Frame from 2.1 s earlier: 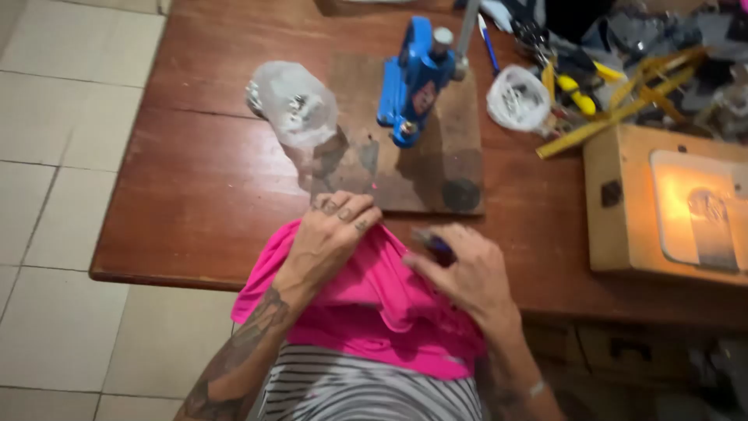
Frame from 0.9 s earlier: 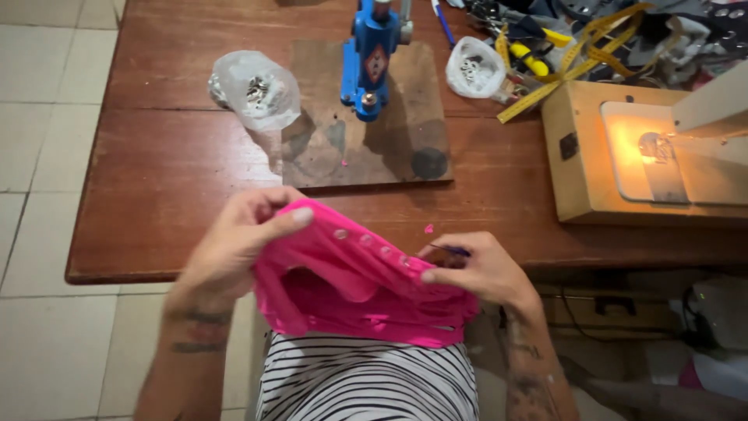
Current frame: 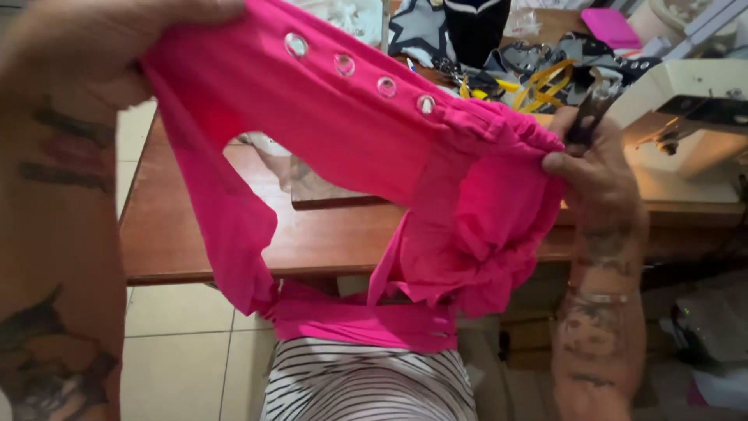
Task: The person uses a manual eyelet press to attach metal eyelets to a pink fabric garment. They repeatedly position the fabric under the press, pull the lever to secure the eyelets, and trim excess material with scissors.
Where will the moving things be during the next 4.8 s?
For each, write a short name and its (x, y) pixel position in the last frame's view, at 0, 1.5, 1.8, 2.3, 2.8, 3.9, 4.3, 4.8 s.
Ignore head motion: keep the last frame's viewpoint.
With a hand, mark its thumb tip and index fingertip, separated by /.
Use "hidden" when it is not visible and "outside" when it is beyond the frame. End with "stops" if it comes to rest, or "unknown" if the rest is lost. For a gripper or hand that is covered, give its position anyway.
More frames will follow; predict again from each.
pink fabric garment: (386, 164) (393, 285) (383, 275) (384, 278) (386, 278) (389, 280) stops
blue-handled thread snips: (590, 115) (518, 260) (459, 291) (425, 301) (422, 299) (432, 305) (422, 302) (423, 301)
left hand: (244, 3)/outside (348, 262)/(360, 268) (369, 271)/(381, 273) (381, 279)/(390, 286) (382, 282)/(393, 287) (383, 281)/(395, 284) (387, 285)/(398, 291) (390, 286)/(401, 290)
right hand: (542, 158)/(551, 145) (494, 249)/(509, 243) (448, 298)/(447, 286) (416, 308)/(423, 296) (411, 308)/(419, 293) (421, 315)/(429, 299) (412, 310)/(420, 295) (413, 307)/(421, 297)

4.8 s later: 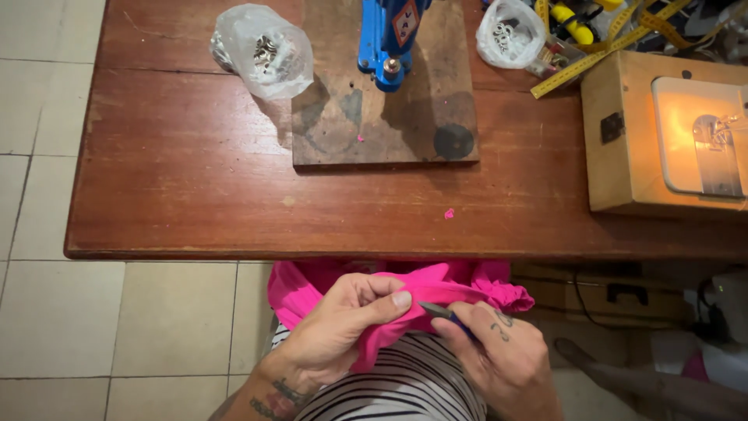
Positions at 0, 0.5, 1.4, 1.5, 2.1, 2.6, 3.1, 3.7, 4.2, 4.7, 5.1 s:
pink fabric garment: (415, 290) (418, 290) (416, 296) (417, 296) (420, 294) (423, 294) (422, 296) (424, 297) (426, 295) (427, 296) (423, 305)
blue-handled thread snips: (451, 318) (462, 320) (471, 326) (463, 326) (461, 324) (467, 325) (463, 325) (462, 327) (460, 324) (458, 323) (516, 308)
left hand: (411, 298)/(425, 303) (412, 296)/(435, 292) (409, 297)/(429, 295) (410, 295)/(429, 299) (416, 300)/(425, 311) (419, 301)/(428, 315) (418, 303)/(421, 316) (421, 305)/(424, 320) (422, 301)/(420, 319) (423, 303)/(424, 317) (419, 298)/(423, 313)
right hand: (438, 326)/(449, 312) (448, 332)/(463, 313) (459, 334)/(472, 320) (449, 337)/(462, 317) (446, 334)/(461, 319) (453, 335)/(466, 316) (447, 339)/(462, 316) (451, 339)/(465, 320) (445, 339)/(462, 316) (444, 333)/(459, 316) (505, 311)/(504, 294)

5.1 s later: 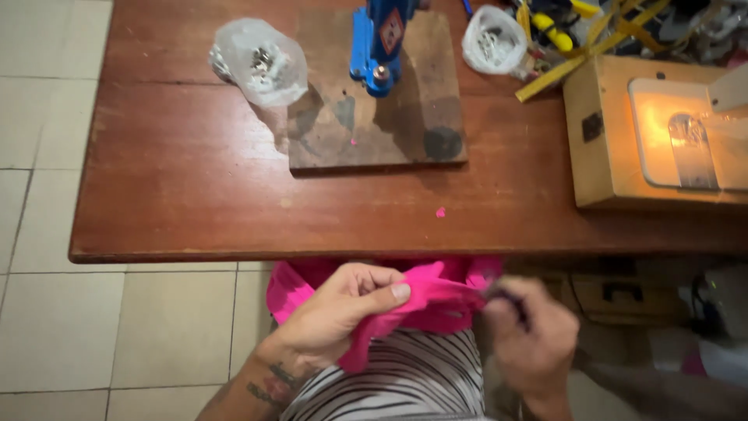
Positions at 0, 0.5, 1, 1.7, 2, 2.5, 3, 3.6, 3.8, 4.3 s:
pink fabric garment: (415, 298) (398, 290) (376, 283) (368, 264) (366, 264) (376, 259) (395, 218) (394, 194) (393, 192) (399, 194)
blue-handled thread snips: (505, 301) (522, 139) (526, 149) stops
small metal eyelet: hidden hidden hidden hidden (383, 86) (384, 68) (380, 68) hidden hidden hidden
left hand: (411, 291)/(415, 306) (377, 271)/(385, 281) (367, 265)/(364, 278) (343, 200)/(352, 207) (353, 201)/(357, 209) (369, 189)/(371, 198) (386, 146)/(386, 154) (370, 64)/(369, 75) stops
right hand: (494, 303)/(494, 288) (517, 148)/(530, 132) (278, 88)/(269, 83) (282, 65)/(282, 69) (385, 90)/(392, 74) (376, 82)/(397, 66) (444, 161)/(438, 170) (392, 56)/(390, 69) (389, 55)/(393, 71) (386, 59)/(391, 73)

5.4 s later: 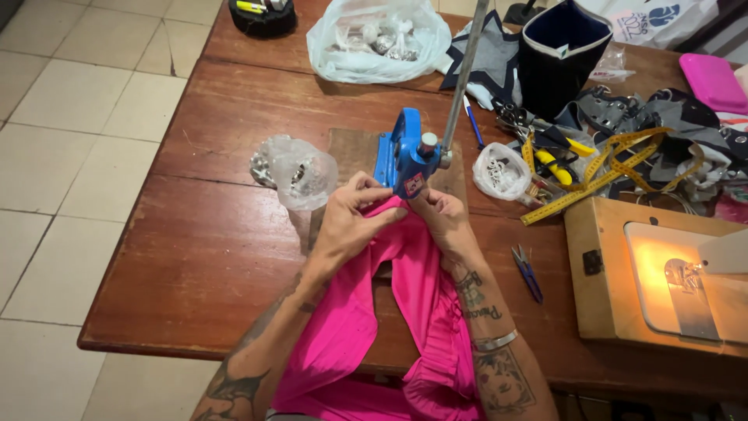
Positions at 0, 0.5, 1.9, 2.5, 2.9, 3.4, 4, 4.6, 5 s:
left hand: (402, 212)/(398, 195) (403, 213)/(399, 200) (401, 212)/(401, 196) (400, 210)/(401, 193) (401, 213)/(402, 192) (398, 215)/(402, 193) (394, 186)/(397, 180) (396, 205)/(397, 200) (400, 205)/(398, 199)
right hand: (404, 191)/(407, 204) (410, 191)/(409, 190) (400, 204)/(404, 199) (391, 206)/(421, 178) (381, 205)/(415, 168) (384, 211)/(409, 171) (386, 213)/(412, 179) (389, 211)/(411, 167) (396, 207)/(414, 174)

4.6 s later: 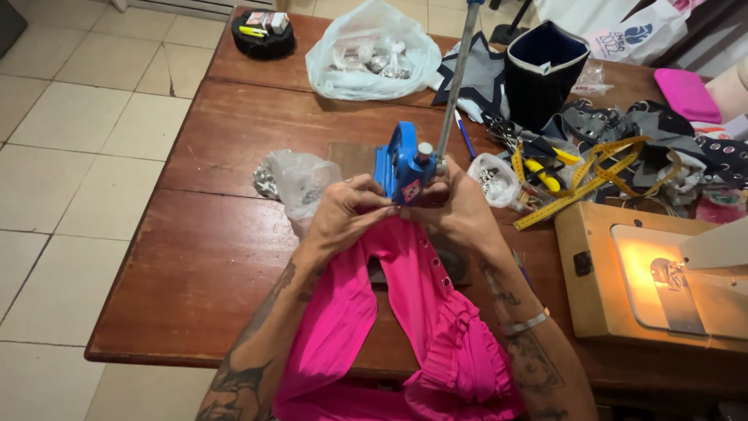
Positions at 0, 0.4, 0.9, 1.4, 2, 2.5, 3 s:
right hand: (389, 216)/(408, 175) (395, 213)/(410, 181) (406, 195)/(406, 204) (396, 203)/(399, 197) (402, 205)/(401, 197) (472, 120)/(468, 115) unknown

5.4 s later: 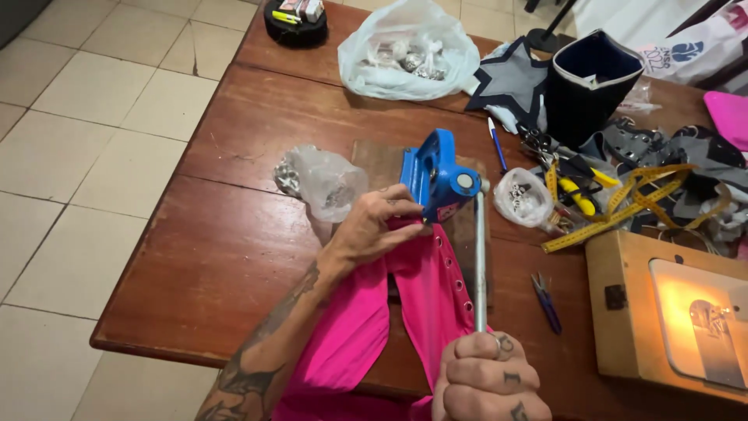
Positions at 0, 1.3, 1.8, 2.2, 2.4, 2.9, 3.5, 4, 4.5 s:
pink fabric garment: (409, 316) (416, 335) (418, 322) (423, 327) (421, 328) outside outside outside outside
metal lever of the blue eyelet press: (480, 287) (517, 78) (499, 88) stops
small metal eyelet: hidden (428, 222) hidden hidden hidden (416, 368) outside outside outside
left hand: (425, 228)/(428, 214) (432, 223)/(428, 215) (424, 225)/(421, 197) (417, 210)/(405, 216) (416, 216)/(412, 220) (414, 363)/(418, 356) (416, 420)/(434, 419) outside outside
right hand: (502, 344)/(503, 363) outside (448, 229)/(443, 222) (444, 221)/(441, 225) (439, 222)/(439, 232) (430, 348)/(425, 362) outside outside outside

